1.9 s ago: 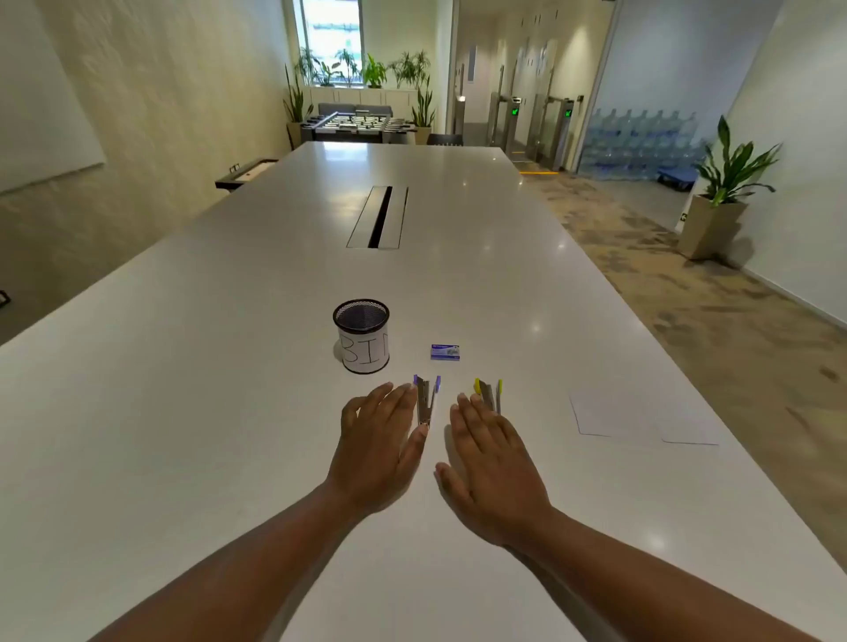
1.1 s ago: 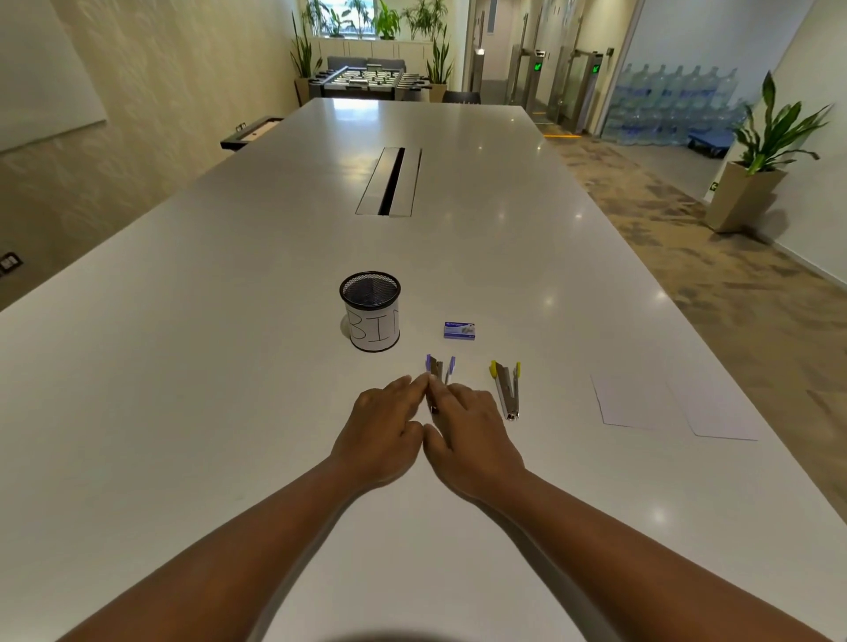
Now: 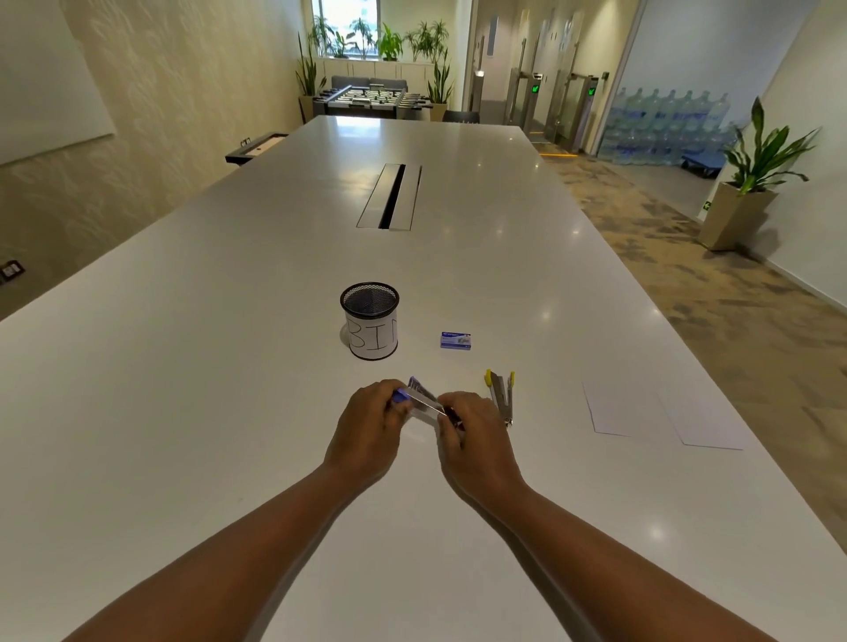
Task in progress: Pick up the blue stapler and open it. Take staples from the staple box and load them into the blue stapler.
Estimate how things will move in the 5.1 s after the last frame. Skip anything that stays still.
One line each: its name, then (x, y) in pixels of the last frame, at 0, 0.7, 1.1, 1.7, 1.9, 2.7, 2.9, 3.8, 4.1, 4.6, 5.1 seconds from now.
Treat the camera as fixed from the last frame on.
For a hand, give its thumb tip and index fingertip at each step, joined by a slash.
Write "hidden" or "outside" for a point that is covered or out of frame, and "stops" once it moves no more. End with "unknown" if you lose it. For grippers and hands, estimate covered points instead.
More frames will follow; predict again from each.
blue stapler: (426, 402) (443, 404) (445, 423) (428, 420) (436, 426) (449, 443) stops
left hand: (406, 397)/(413, 400) (424, 403)/(425, 421) (413, 396)/(415, 413) (384, 379)/(390, 369) (405, 382)/(404, 369) (428, 397)/(438, 357) (426, 397)/(436, 360) (429, 395)/(447, 371) (429, 394)/(447, 371) (429, 394)/(445, 368) (426, 381)/(441, 355)
right hand: (442, 419)/(435, 412) (438, 405)/(444, 422) (457, 394)/(456, 414) (446, 437)/(449, 444) (450, 446)/(453, 451) (435, 432)/(445, 378) (434, 435)/(439, 378) (434, 435)/(438, 387) (436, 431)/(437, 413) (435, 434)/(448, 414) (473, 373)/(468, 357)

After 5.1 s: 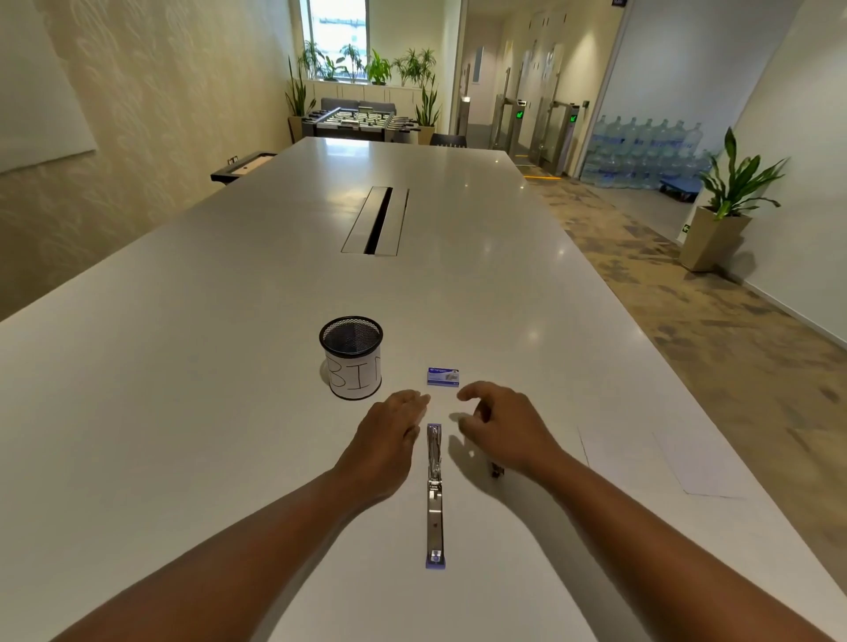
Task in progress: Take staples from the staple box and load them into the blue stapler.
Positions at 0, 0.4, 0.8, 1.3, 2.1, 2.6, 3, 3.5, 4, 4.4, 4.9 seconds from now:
left hand: (411, 424)/(427, 394) (429, 376)/(432, 357) (448, 381)/(446, 364) stops
right hand: (461, 417)/(456, 398) (491, 377)/(483, 365) (461, 391)/(459, 370) (463, 387)/(462, 377) (466, 375)/(460, 376) (458, 383)/(461, 377) (467, 366)/(464, 375) (454, 384)/(456, 392) (477, 369)/(471, 369) (466, 374)/(467, 382) (459, 378)/(458, 381)

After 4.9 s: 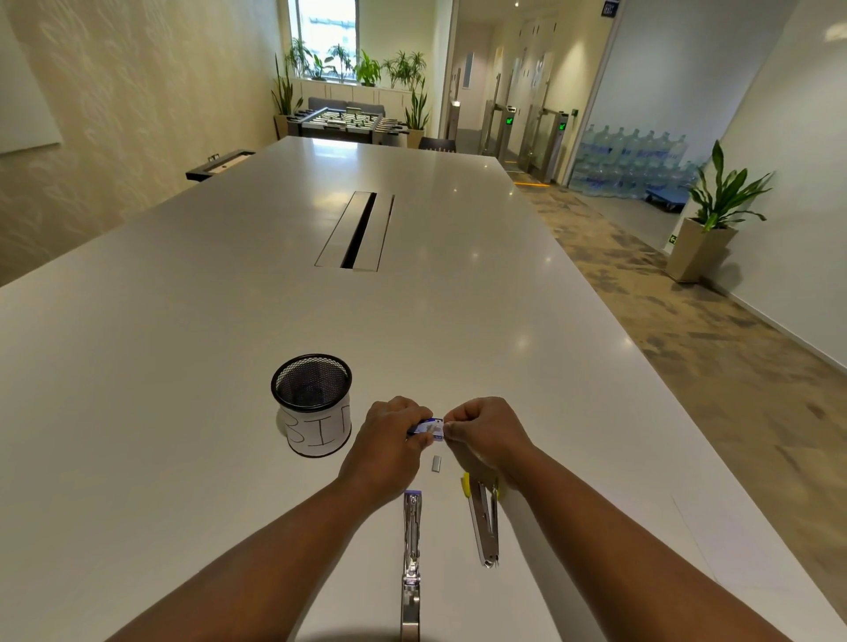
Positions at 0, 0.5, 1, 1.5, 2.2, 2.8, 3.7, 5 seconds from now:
left hand: (430, 428)/(430, 408) (429, 429)/(430, 407) (413, 428)/(421, 413) (422, 480)/(426, 485) (414, 521)/(414, 528) (409, 528)/(414, 537) (406, 544)/(409, 493) (406, 518)/(407, 503)
right hand: (445, 428)/(443, 432) (450, 451)/(448, 450) (437, 470)/(440, 462) (420, 485)/(413, 470) (400, 599)/(414, 578) stops

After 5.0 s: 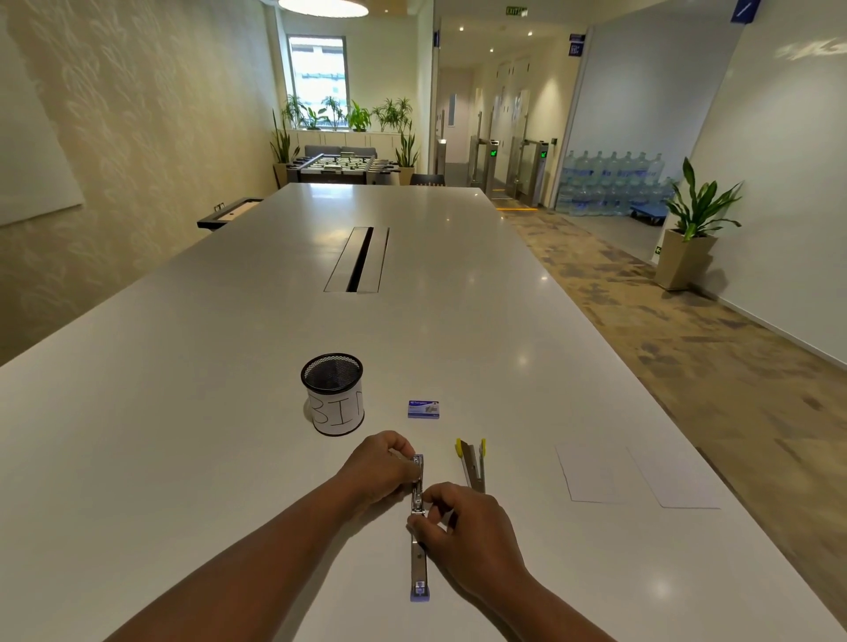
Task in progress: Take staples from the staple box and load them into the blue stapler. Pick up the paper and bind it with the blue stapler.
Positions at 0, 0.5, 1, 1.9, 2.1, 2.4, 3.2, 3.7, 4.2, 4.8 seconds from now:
blue stapler: (418, 526) (422, 525) (420, 523) (431, 514) (432, 510) (424, 504) (422, 467) (427, 484) (426, 481) (417, 503)
left hand: (412, 473)/(412, 462) (410, 464)/(411, 463) (408, 467)/(410, 466) (411, 457)/(407, 453) (428, 465)/(426, 457) (411, 458)/(407, 444) (415, 467)/(415, 449) (417, 474)/(431, 477) (394, 438)/(427, 460) (407, 450)/(411, 474)
right hand: (409, 516)/(416, 510) (413, 517)/(415, 488) (409, 514)/(411, 492) (423, 528)/(427, 462) (422, 525)/(424, 467) (413, 521)/(426, 467) (423, 496)/(420, 479) (416, 507)/(417, 465) (415, 501)/(414, 475) (403, 512)/(424, 529)

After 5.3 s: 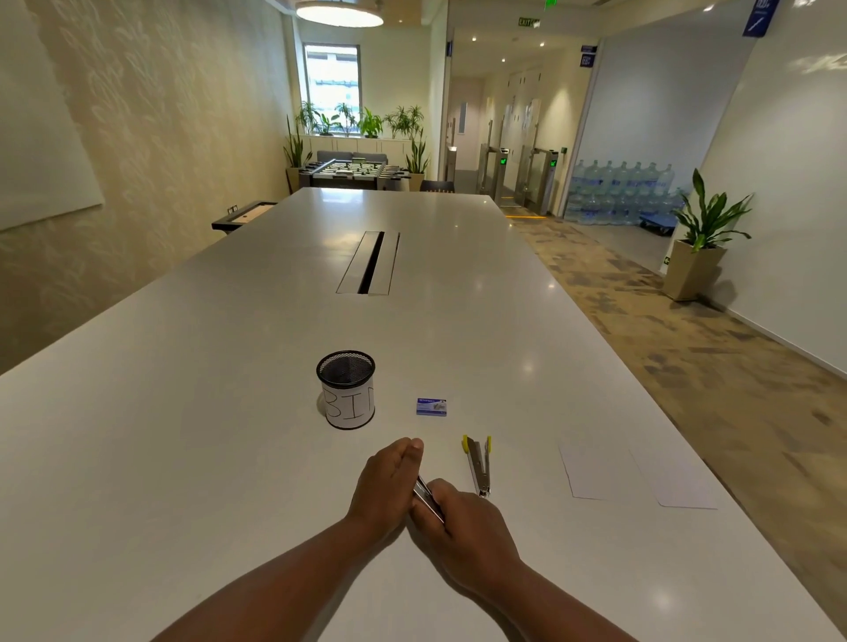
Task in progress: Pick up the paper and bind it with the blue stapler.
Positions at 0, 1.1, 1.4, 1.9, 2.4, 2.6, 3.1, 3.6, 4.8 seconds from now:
blue stapler: (426, 498) (614, 485) (653, 490) (657, 489) (556, 435) (523, 432) (498, 434) (513, 429) (512, 424)
small white paper: (590, 471) (590, 471) (590, 471) (600, 450) (515, 428) (481, 431) (466, 468) (465, 468) (459, 465)
left hand: (416, 441)/(427, 457) (569, 482)/(558, 452) (611, 486)/(580, 424) (590, 463)/(579, 432) (515, 440)/(499, 416) (490, 441)/(477, 410) (448, 432)/(444, 435) (451, 435)/(448, 429) (452, 417)/(449, 405)
right hand: (412, 497)/(431, 519) (609, 500)/(627, 509) (636, 502)/(654, 516) (634, 501)/(645, 510) (523, 427)/(519, 411) (489, 431)/(504, 458) (467, 432)/(492, 462) (468, 441)/(487, 444) (472, 430)/(478, 445)

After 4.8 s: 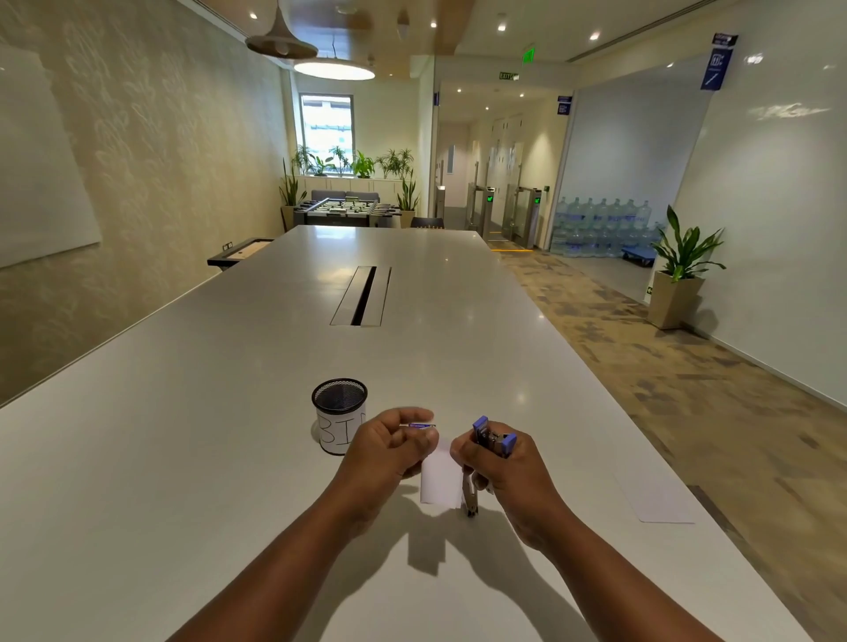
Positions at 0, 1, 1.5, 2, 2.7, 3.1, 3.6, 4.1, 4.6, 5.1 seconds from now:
blue stapler: (492, 441) (489, 435) (506, 432) (503, 441) (459, 478) (456, 476) (447, 473) (446, 474) (454, 480) (509, 463)
small white paper: (442, 473) (437, 469) (447, 451) (437, 441) (427, 420) (428, 420) (436, 439) (438, 439) (425, 436) (417, 437)
left hand: (438, 435)/(436, 425) (430, 426)/(423, 467) (428, 437)/(411, 471) (432, 440)/(426, 445) (414, 430)/(410, 419) (420, 432)/(412, 414) (412, 432)/(419, 424) (414, 433)/(418, 427) (402, 434)/(405, 427) (398, 440)/(398, 436)
right hand: (457, 447)/(462, 461) (456, 442)/(461, 456) (470, 429)/(468, 440) (465, 441)/(465, 452) (443, 447)/(442, 452) (435, 449)/(434, 447) (431, 441)/(424, 433) (431, 442)/(426, 437) (435, 456)/(437, 443) (498, 462)/(519, 478)

